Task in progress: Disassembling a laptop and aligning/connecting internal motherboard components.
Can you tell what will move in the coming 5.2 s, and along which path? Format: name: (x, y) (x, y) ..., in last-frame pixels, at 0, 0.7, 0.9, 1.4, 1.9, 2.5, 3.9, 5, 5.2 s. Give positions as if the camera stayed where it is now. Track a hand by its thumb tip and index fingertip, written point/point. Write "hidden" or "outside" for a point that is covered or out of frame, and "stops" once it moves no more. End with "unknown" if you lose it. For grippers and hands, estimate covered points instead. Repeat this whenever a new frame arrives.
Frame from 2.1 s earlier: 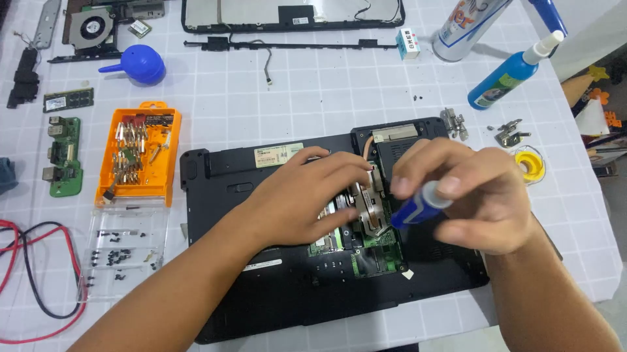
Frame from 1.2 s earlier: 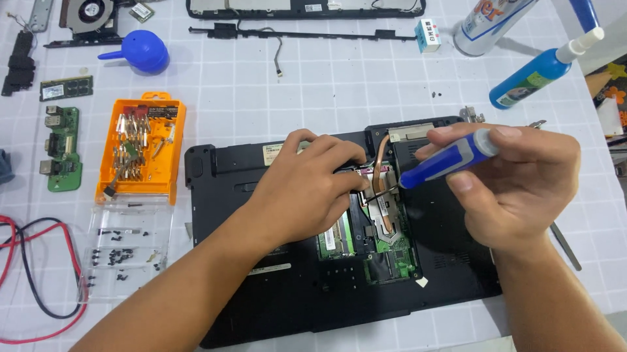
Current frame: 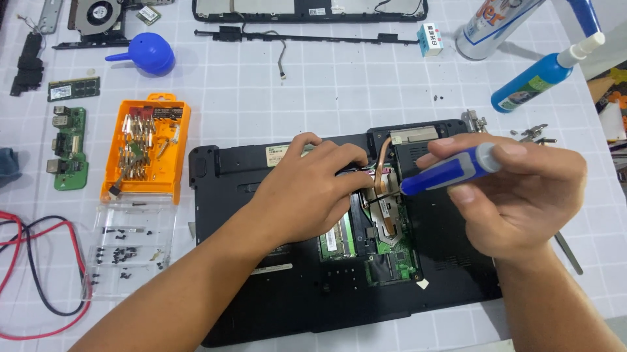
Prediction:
blue and grey screwdriver: (435, 175) (432, 179) (428, 188) (429, 189) (388, 183) (418, 187) (412, 189) (403, 190) (410, 193)
right hand: (457, 183)/(503, 153) (451, 188)/(496, 159) (452, 197)/(489, 172) (431, 214)/(482, 173) (414, 183)/(409, 162) (435, 205)/(483, 172) (435, 205)/(472, 177) (452, 203)/(453, 181) (433, 205)/(468, 183)

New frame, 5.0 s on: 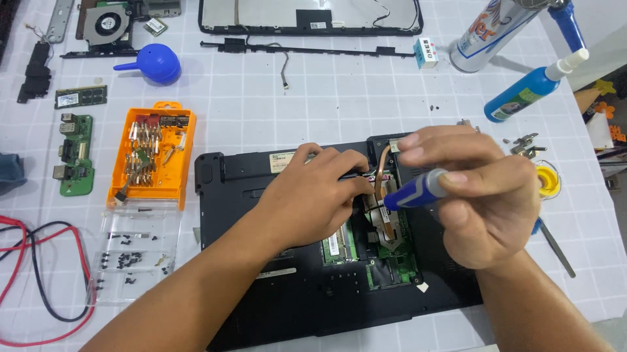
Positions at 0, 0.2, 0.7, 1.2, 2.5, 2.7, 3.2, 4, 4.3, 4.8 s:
blue and grey screwdriver: (408, 195) (413, 197) (414, 201) (415, 202) (439, 175) (465, 143) (436, 148) (430, 150) (428, 150) (424, 151)
left hand: (353, 199)/(371, 190) (349, 197)/(368, 192) (349, 198)/(368, 191) (349, 197)/(372, 185) (351, 192)/(373, 152) (352, 193)/(373, 151) (352, 193)/(362, 169) stops
right hand: (453, 206)/(454, 185) (435, 208)/(468, 188) (429, 219)/(468, 194) (427, 215)/(468, 196) (468, 179)/(511, 153) (506, 142)/(556, 121) (456, 156)/(504, 131) (448, 160)/(491, 135) (446, 160)/(488, 134) (448, 154)/(481, 134)

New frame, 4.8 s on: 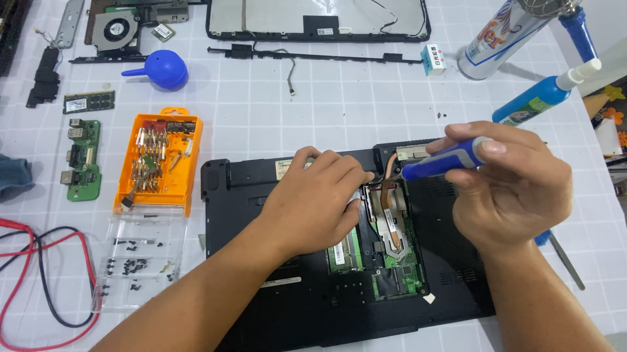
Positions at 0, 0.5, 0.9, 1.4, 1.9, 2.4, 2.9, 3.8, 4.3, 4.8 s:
blue and grey screwdriver: (432, 164) (423, 170) (421, 172) (423, 174) (418, 172) (422, 168) (427, 173) (422, 164) (422, 164) (427, 165)
left hand: (358, 202)/(368, 178) (358, 202)/(367, 178) (359, 202)/(375, 176) (357, 201)/(372, 182) (358, 201)/(371, 179) (358, 199)/(352, 179) stops
right hand: (457, 167)/(492, 149) (461, 175)/(463, 163) (457, 181)/(467, 163) (436, 189)/(462, 163) (431, 184)/(461, 151) (472, 168)/(473, 147) (446, 179)/(500, 159) (469, 169)/(483, 147) (459, 166)/(485, 149) (450, 174)/(496, 150)

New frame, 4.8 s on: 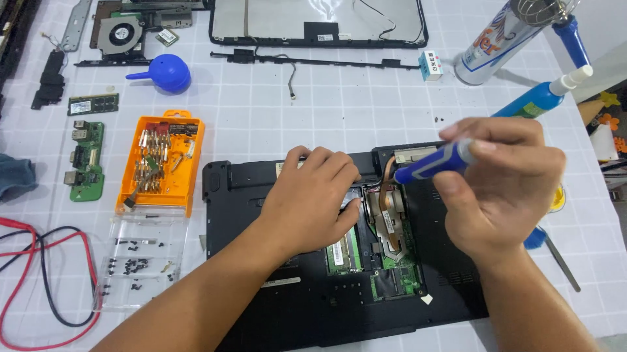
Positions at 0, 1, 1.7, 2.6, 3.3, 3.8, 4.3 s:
blue and grey screwdriver: (423, 166) (420, 172) (418, 165) (397, 163) (392, 159) (393, 159) (397, 156)
right hand: (445, 175)/(489, 152) (447, 178)/(486, 160) (460, 167)/(475, 152) (399, 152)/(441, 136) (419, 150)/(433, 142) (423, 149)/(429, 137) (405, 150)/(434, 135)

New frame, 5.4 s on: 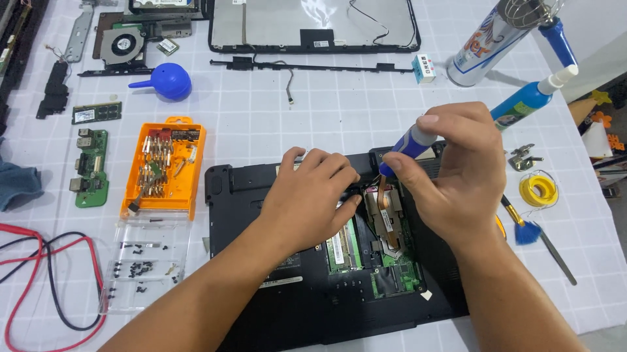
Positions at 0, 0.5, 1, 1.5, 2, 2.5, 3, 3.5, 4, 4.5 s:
blue and grey screwdriver: (401, 151) (395, 153) (465, 131) (453, 142) (452, 144) (444, 145) (448, 146) (444, 148) stops
right hand: (389, 154)/(427, 123) (403, 156)/(421, 131) (487, 121)/(527, 105) (468, 135)/(502, 114) (468, 135)/(505, 114) (448, 140)/(485, 118) (442, 142)/(499, 117) (446, 138)/(492, 120) (467, 133)/(490, 123) (445, 144)/(487, 122)

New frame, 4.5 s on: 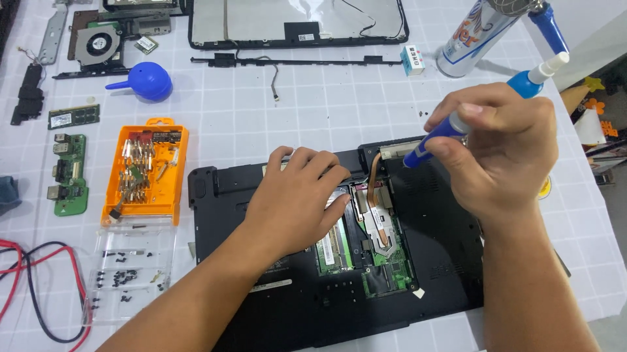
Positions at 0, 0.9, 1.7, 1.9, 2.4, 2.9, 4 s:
blue and grey screwdriver: (427, 146) (407, 181) (404, 182) (402, 186) (395, 202) (403, 198) (395, 198)
right hand: (432, 140)/(474, 116) (421, 176)/(450, 148) (417, 179)/(443, 149) (415, 187)/(439, 161) (411, 209)/(428, 187) (413, 214)/(444, 181) (415, 200)/(430, 181)

